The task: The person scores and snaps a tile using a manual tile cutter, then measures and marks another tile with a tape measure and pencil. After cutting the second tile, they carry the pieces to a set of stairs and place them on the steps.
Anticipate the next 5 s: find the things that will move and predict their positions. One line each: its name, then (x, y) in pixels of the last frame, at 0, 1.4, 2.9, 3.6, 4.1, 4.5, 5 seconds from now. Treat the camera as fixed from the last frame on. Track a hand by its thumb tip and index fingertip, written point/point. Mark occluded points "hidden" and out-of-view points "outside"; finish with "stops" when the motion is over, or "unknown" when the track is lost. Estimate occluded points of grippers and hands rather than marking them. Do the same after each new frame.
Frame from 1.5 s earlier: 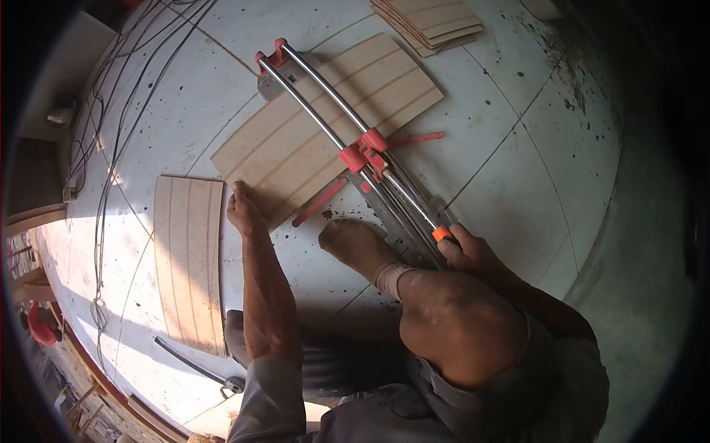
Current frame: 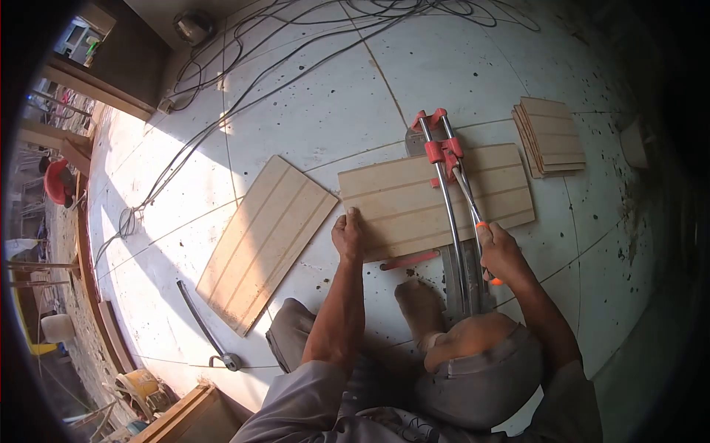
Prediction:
tile cutter sliding handle with orange grip: (483, 228) (471, 201) (469, 201) (469, 200) (469, 199) (469, 200) (475, 181)
right hand: (481, 227)/(481, 240) (457, 211)/(470, 201) (461, 215)/(468, 203) (464, 216)/(472, 202) (462, 215)/(470, 204) (462, 212)/(472, 198) (478, 193)/(478, 190)

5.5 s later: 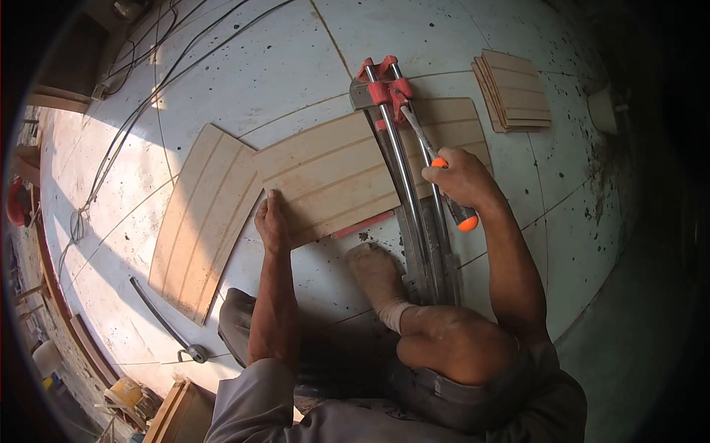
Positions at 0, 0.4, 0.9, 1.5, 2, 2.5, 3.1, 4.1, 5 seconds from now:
beige striped tile (larger piece): (327, 177) (325, 178) (326, 178) (324, 177) (325, 178) (321, 179) (294, 174) (396, 154) (404, 136)
beige striped tile (smaller piece): (449, 138) (449, 138) (449, 138) (449, 138) (454, 146) (464, 148) (498, 155) (477, 146) (461, 173)
tile cutter sliding handle with orange grip: (439, 165) (457, 235) (455, 308) (446, 299) stops
left hand: (270, 191)/(284, 201) (269, 194)/(282, 201) (271, 194)/(286, 194) (272, 194)/(278, 190) (272, 191)/(279, 189) (266, 192)/(272, 190) (246, 200)/(259, 197) (344, 161)/(347, 166) (390, 145)/(384, 143)
right hand: (432, 173)/(441, 173) (445, 245)/(459, 243) (452, 318)/(463, 313) (470, 191)/(463, 197) (469, 171)/(461, 175) (491, 164)/(484, 158) (529, 178)/(524, 169) (482, 177)/(464, 160) (440, 181)/(431, 173)

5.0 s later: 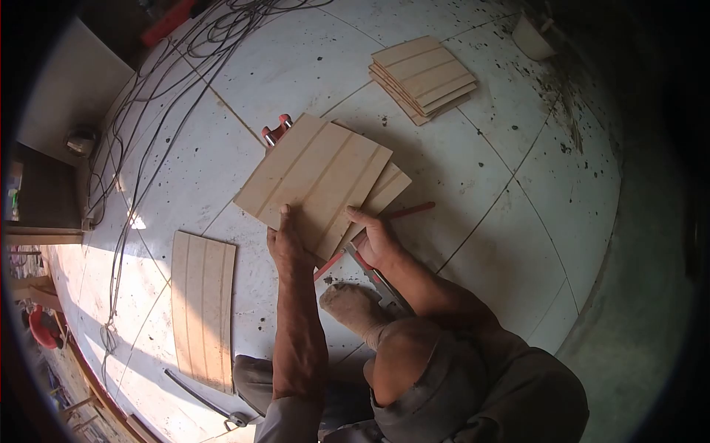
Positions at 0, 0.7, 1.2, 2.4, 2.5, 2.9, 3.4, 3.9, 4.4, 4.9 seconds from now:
beige striped tile (larger piece): (313, 183) (226, 167) (206, 207) (424, 69) (423, 68) (412, 70) stops
small pencil: hidden hidden hidden hidden hidden hidden (284, 168) (255, 260) (237, 245) (201, 246)
left hand: (286, 203)/(290, 201) (212, 254)/(196, 233) (202, 264)/(220, 226) (191, 256)/(202, 258) (195, 249)/(206, 251) (194, 269)/(203, 269) (184, 368)/(188, 368) (210, 385)/(210, 389) (203, 385)/(207, 385) (189, 373)/(202, 376)
right hand: (350, 210)/(346, 204) (311, 152)/(265, 147) (276, 255)/(268, 222) (445, 71)/(448, 78) (446, 69)/(448, 78) (415, 44)/(424, 51) (269, 172)/(274, 169) (251, 269)/(252, 255) (235, 256)/(237, 236) (197, 253)/(204, 234)

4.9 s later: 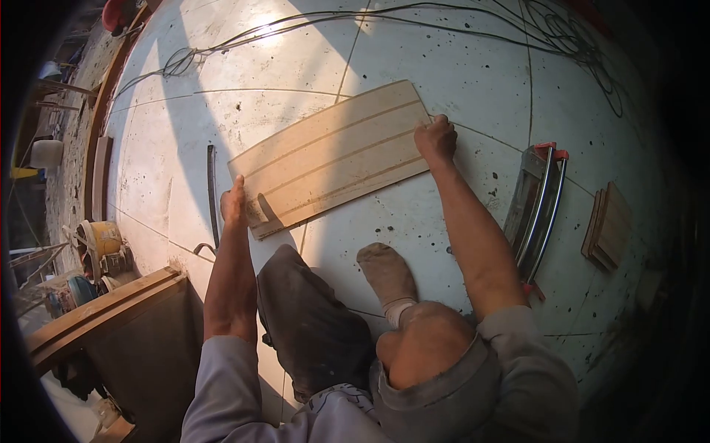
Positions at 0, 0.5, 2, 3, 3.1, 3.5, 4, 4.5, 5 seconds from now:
long beige striped tile: (331, 155) (394, 177) (384, 184) stops
tape measure: (224, 259) (224, 259) (258, 222) (249, 195) (241, 214) (265, 254) (280, 253) (281, 253) (247, 257)
small pencil: (426, 124) hidden (401, 160) (382, 146) (378, 172) (389, 221) (397, 228) (400, 231) (373, 243)
left hand: (241, 178)/(244, 191) (287, 191)/(280, 200) (282, 210)/(283, 212) (270, 177)/(271, 179) (263, 201)/(265, 203) (281, 250)/(284, 247) (290, 251)/(291, 249) (292, 253)/(293, 249) (263, 259)/(258, 256)
right hand: (419, 124)/(439, 122) (483, 162)/(488, 168) (405, 162)/(399, 148) (386, 154)/(374, 137) (387, 182)/(371, 164) (397, 234)/(382, 215) (404, 235)/(398, 228) (407, 237)/(403, 233) (378, 250)/(375, 248)

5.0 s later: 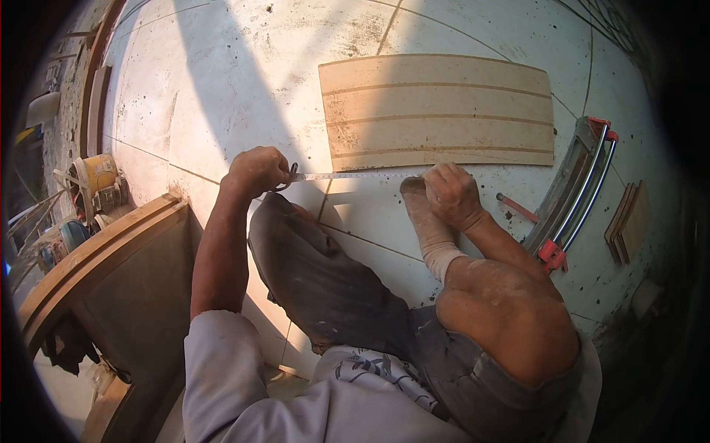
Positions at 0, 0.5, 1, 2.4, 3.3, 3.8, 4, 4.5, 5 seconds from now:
tape measure: (268, 177) (310, 172) (310, 173) (314, 173) (316, 171) (316, 170) (316, 170) (304, 158) (297, 81)
small pencil: (430, 173) (460, 168) (458, 168) (460, 163) (462, 166) (461, 156) (461, 160) (461, 129) (447, 56)
left hand: (289, 179)/(282, 176) (324, 173)/(324, 175) (326, 175)/(327, 171) (324, 173)/(325, 173) (326, 172)/(327, 172) (329, 173)/(328, 174) (326, 171)/(328, 173) (320, 150)/(321, 152) (312, 72)/(311, 74)
right hand: (434, 182)/(432, 179) (467, 175)/(466, 170) (464, 173)/(464, 169) (463, 169)/(465, 166) (465, 169)/(466, 166) (464, 165)/(466, 159) (463, 167)/(465, 163) (464, 135)/(468, 130) (454, 64)/(453, 59)

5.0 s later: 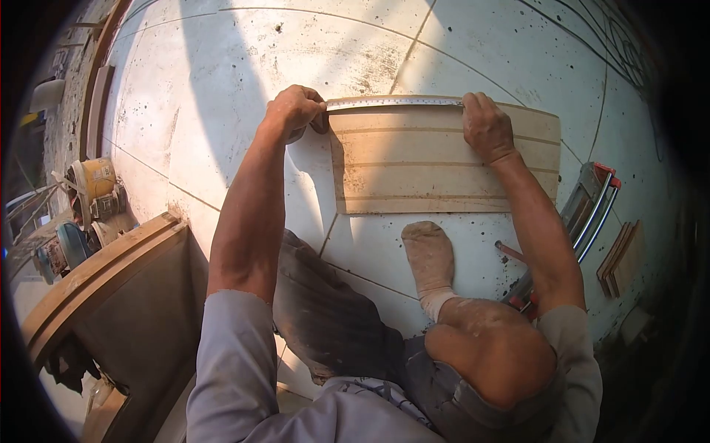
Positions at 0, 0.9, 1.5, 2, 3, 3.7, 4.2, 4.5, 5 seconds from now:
tape measure: (305, 116) (307, 112) (310, 110) (309, 110) (309, 119) (254, 185) stops
small pencil: (464, 103) (464, 99) (460, 105) (461, 95) (495, 84) hidden hidden hidden hidden
left hand: (321, 107)/(319, 108) (319, 107)/(325, 107) (311, 107)/(319, 109) (314, 107)/(320, 109) (318, 104)/(318, 109) (344, 157)/(325, 150) (341, 137)/(332, 156) (350, 140)/(328, 153) (329, 126)/(323, 144)
right hand: (470, 112)/(470, 108) (474, 108)/(468, 100) (471, 115)/(468, 113) (472, 104)/(469, 105) (488, 80)/(490, 79) (545, 176)/(562, 175) (551, 174)/(572, 178) (558, 172)/(573, 180) (558, 168)/(560, 179)

